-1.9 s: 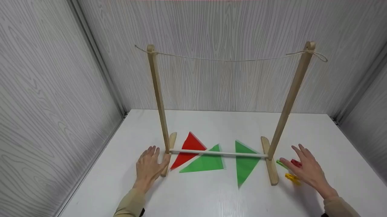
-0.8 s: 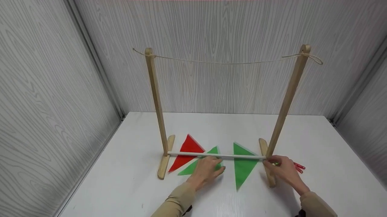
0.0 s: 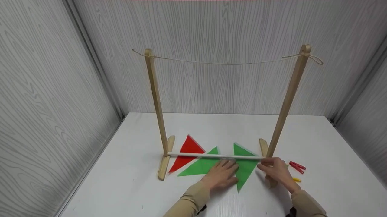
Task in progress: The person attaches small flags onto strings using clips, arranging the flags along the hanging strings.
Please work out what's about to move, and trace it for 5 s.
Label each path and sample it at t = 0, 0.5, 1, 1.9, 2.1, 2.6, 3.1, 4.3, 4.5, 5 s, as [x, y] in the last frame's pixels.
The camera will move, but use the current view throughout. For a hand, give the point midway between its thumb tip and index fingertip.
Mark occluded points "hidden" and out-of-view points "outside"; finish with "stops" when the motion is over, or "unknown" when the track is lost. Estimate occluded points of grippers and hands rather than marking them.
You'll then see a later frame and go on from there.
green triangular flag: [244, 165] [244, 167] [244, 169] [244, 171] [244, 171] [244, 173] [258, 175] [252, 168] stops
left hand: [235, 169] [236, 175] [235, 178] [235, 179] [235, 179] [234, 177] [234, 166] [231, 160] [231, 160] [228, 158]
right hand: [256, 160] [254, 161] [254, 161] [254, 162] [254, 162] [254, 165] [260, 158] [252, 152] [252, 151] [253, 148]

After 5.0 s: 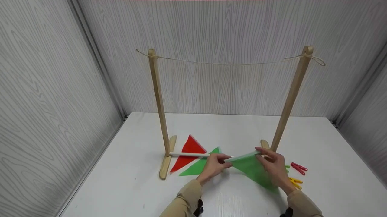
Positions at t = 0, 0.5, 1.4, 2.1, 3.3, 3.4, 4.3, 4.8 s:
green triangular flag: [252, 168] [252, 170] [245, 166] [245, 164] [247, 159] [247, 158] [248, 146] [247, 139]
yellow clothespin: [295, 182] [295, 182] [295, 182] [293, 181] [294, 174] [295, 172] [297, 146] [301, 130]
left hand: [230, 158] [228, 155] [224, 152] [225, 151] [225, 148] [225, 148] [224, 137] [223, 129]
right hand: [254, 148] [260, 151] [290, 164] [290, 176] [293, 173] [293, 170] [299, 142] [305, 126]

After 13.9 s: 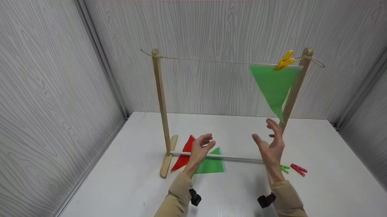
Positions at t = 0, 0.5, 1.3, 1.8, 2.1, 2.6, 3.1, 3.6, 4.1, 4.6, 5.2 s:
green triangular flag: [209, 164] [209, 164] [209, 164] [211, 165] [215, 164] [218, 166] [219, 167] [219, 167] [219, 168] [219, 173] [232, 174]
left hand: [211, 136] [212, 150] [215, 161] [214, 162] [216, 164] [218, 165] [216, 166] [215, 166] [216, 166] [214, 161] [212, 157]
right hand: [257, 126] [241, 144] [230, 159] [230, 161] [229, 162] [228, 164] [229, 163] [228, 161] [229, 163] [233, 162] [237, 155]

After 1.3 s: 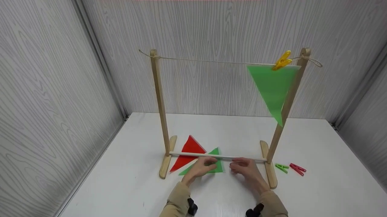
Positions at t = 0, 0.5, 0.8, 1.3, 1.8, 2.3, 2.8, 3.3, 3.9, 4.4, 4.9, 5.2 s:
green triangular flag: [210, 165] [210, 165] [214, 165] [217, 166] [218, 167] [218, 168] [218, 168] [219, 173] [231, 174] [234, 177] stops
right hand: [229, 159] [229, 161] [229, 162] [227, 164] [228, 163] [227, 161] [228, 163] [232, 162] [236, 155] stops

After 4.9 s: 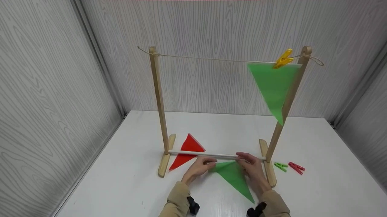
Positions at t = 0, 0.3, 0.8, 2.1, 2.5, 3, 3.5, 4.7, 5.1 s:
right hand: [235, 154] [235, 155] [234, 152] [250, 151] [275, 152] [294, 158] [297, 162] [295, 162] [297, 158]

